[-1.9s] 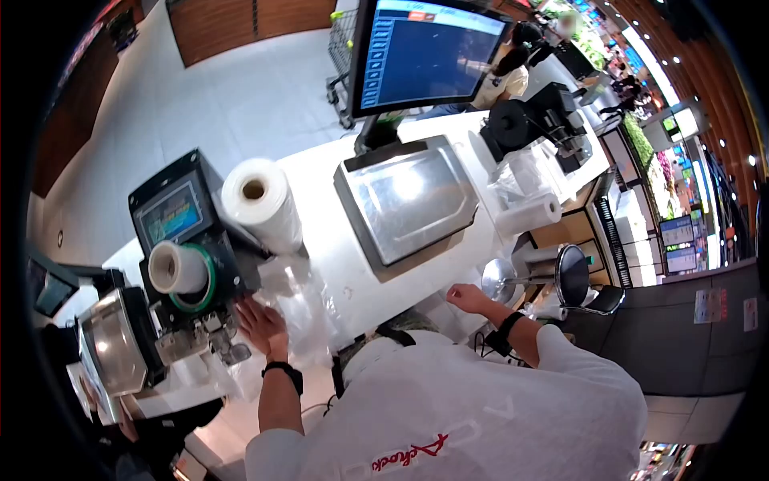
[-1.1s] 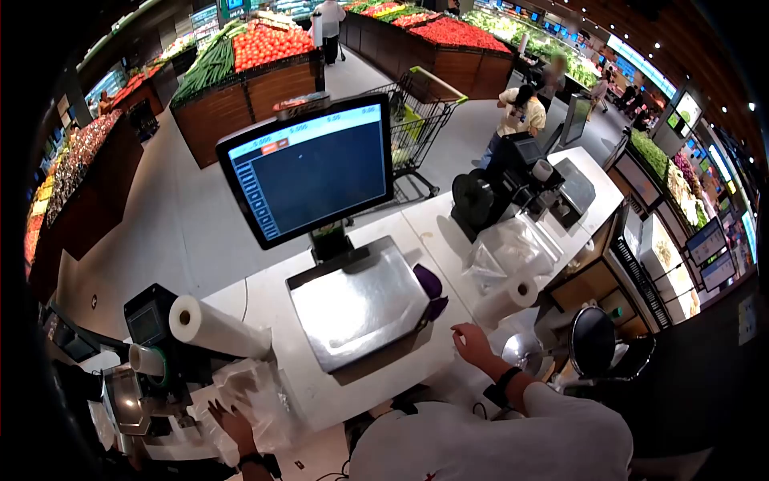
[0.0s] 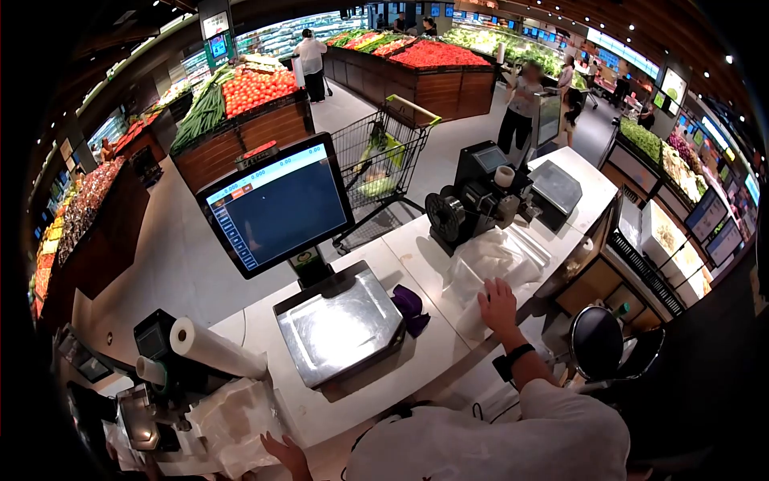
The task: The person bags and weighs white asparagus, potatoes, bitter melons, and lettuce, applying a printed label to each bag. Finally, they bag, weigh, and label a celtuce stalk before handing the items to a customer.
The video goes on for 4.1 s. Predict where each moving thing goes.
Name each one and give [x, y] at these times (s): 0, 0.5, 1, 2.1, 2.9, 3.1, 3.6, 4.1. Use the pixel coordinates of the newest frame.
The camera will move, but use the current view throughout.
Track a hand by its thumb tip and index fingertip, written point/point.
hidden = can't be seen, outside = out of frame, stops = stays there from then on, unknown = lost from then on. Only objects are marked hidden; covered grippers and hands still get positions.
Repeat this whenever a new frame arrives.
white asparagus in a clear plastic bag: hidden hidden hidden [451, 134] [404, 155] [395, 169] [411, 185] [356, 357]
left hand: [283, 438]/[265, 433] [283, 457]/[265, 452] [294, 448]/[278, 442] [368, 394]/[349, 390] [371, 422]/[353, 423] [370, 423]/[351, 424] [355, 364]/[350, 358] [322, 340]/[342, 337]
right hand: [480, 296]/[488, 281] [474, 304]/[488, 281] [475, 302]/[488, 280] [438, 176]/[447, 167] [401, 164]/[414, 155] [391, 172]/[394, 164] [408, 208]/[403, 203] [377, 359]/[370, 343]

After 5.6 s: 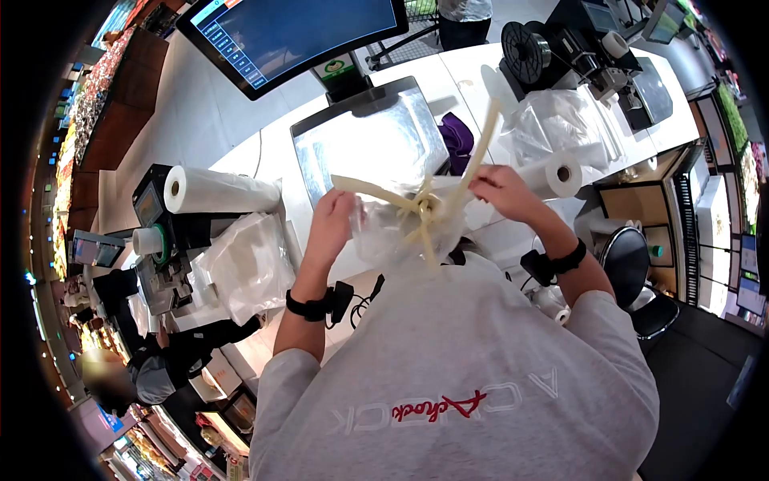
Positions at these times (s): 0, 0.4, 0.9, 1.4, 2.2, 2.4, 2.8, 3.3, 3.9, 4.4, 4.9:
white asparagus in a clear plastic bag: [418, 220] [421, 220] [416, 209] [411, 205] [445, 146] [401, 151] [360, 152] [358, 153] [350, 142] [378, 140] [379, 146]
left hand: [349, 192]/[360, 199] [335, 186]/[341, 198] [345, 167]/[354, 177] [399, 134]/[417, 136] [411, 231]/[375, 180] [319, 181]/[327, 180] [258, 145]/[283, 145] [273, 142]/[290, 144] [258, 127]/[262, 125] [246, 124]/[242, 115] [321, 154]/[293, 144]
right hand: [470, 184]/[468, 187] [488, 146]/[491, 158] [458, 220]/[450, 171] [424, 213]/[417, 187] [481, 102]/[459, 94] [446, 107]/[424, 99] [432, 142]/[415, 134] [429, 92]/[434, 92] [444, 55]/[443, 57] [478, 123]/[475, 119] [460, 130]/[458, 126]

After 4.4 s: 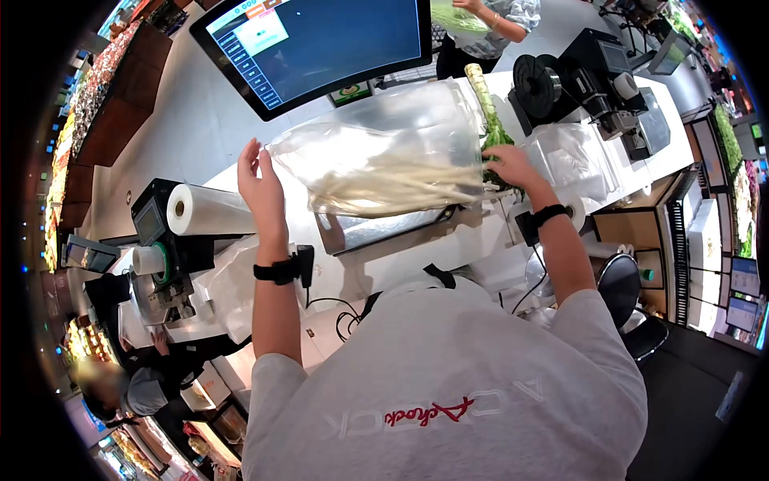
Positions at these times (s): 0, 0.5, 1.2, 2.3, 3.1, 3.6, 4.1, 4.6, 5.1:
white asparagus in a clear plastic bag: [394, 174] [392, 178] [376, 191] [376, 191] [372, 193] [370, 188] [366, 186] [352, 148] [371, 186]
left hand: [261, 150]/[256, 139] [334, 183]/[305, 171] [296, 207]/[285, 205] [283, 251]/[277, 244] [291, 165]/[287, 166] [283, 147]/[285, 155] [254, 174]/[263, 167] [225, 200]/[240, 192] [305, 276]/[299, 276]
right hand: [490, 159]/[486, 154] [474, 166]/[471, 162] [451, 134]/[449, 122] [424, 56]/[437, 33] [419, 106]/[429, 112] [417, 107]/[434, 101] [416, 98]/[420, 105] [466, 73]/[453, 87] [469, 207]/[469, 207]

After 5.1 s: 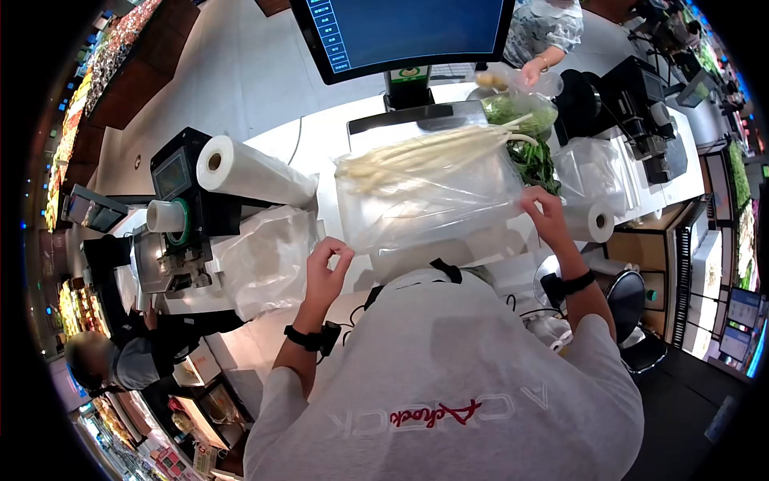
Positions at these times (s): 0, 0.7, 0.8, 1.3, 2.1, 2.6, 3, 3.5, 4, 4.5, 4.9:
white asparagus in a clear plastic bag: [427, 168] [425, 173] [425, 169] [411, 151] [423, 143] [416, 148] [419, 162] [419, 171] [418, 162] [420, 176] [422, 176]
left hand: [351, 251]/[344, 251] [365, 247]/[348, 203] [377, 240]/[366, 194] [352, 181]/[351, 172] [403, 164]/[390, 138] [401, 170]/[384, 146] [403, 181]/[391, 154] [385, 191]/[383, 163] [378, 184]/[375, 159] [378, 200]/[376, 162] [379, 201]/[375, 167]
right hand: [524, 202]/[523, 202] [492, 175]/[487, 165] [492, 166]/[488, 156] [475, 111]/[481, 115] [475, 101]/[486, 88] [447, 151]/[438, 134] [449, 166]/[445, 144] [457, 177]/[449, 156] [458, 164]/[453, 145] [459, 184]/[462, 154] [460, 179]/[465, 143]

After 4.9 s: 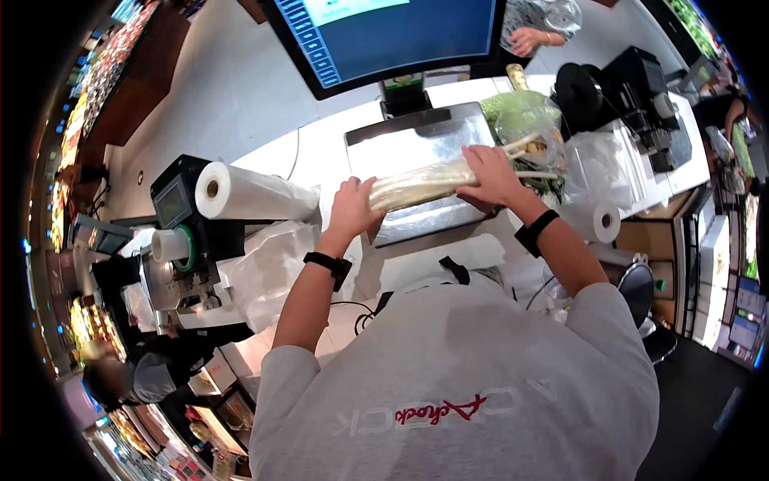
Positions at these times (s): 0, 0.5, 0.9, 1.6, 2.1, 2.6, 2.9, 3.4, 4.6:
white asparagus in a clear plastic bag: [423, 184] [440, 182] [441, 184] [409, 188] [406, 185] [403, 184] [404, 185] [399, 189] [559, 110]
small white printed label: hidden hidden hidden [417, 159] [400, 171] [405, 170] [414, 175] [403, 177] hidden
left hand: [380, 213]/[375, 179] [382, 213]/[375, 179] [380, 214]/[376, 179] [377, 214]/[371, 179] [374, 214]/[369, 179] [375, 213]/[371, 174] [375, 213]/[374, 179] [376, 212]/[373, 181] [395, 251]/[393, 235]
right hand: [461, 187]/[464, 150] [507, 218]/[509, 209] [501, 219]/[502, 217] [422, 159]/[413, 150] [406, 169]/[395, 163] [409, 166]/[403, 162] [418, 161]/[417, 158] [425, 190]/[416, 174] [548, 109]/[545, 112]

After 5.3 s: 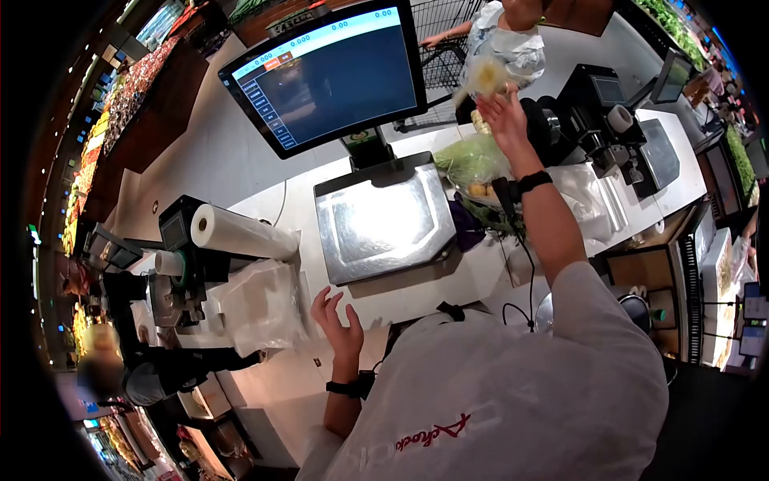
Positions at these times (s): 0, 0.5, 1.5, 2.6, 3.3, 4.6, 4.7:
potatoes in a clear plastic bag: [483, 189] [483, 189] [410, 203] [381, 215] stops
left hand: [348, 306]/[340, 294] [371, 310]/[364, 297] [305, 317]/[299, 305] [295, 162]/[287, 155] [348, 203]/[336, 196] [281, 161]/[286, 164] [279, 156]/[281, 158]
right hand: [508, 93]/[492, 88] [477, 181]/[480, 150] [438, 129]/[433, 130] [475, 250]/[479, 231] [443, 201]/[447, 192] [393, 213]/[386, 183] [413, 191]/[407, 168]

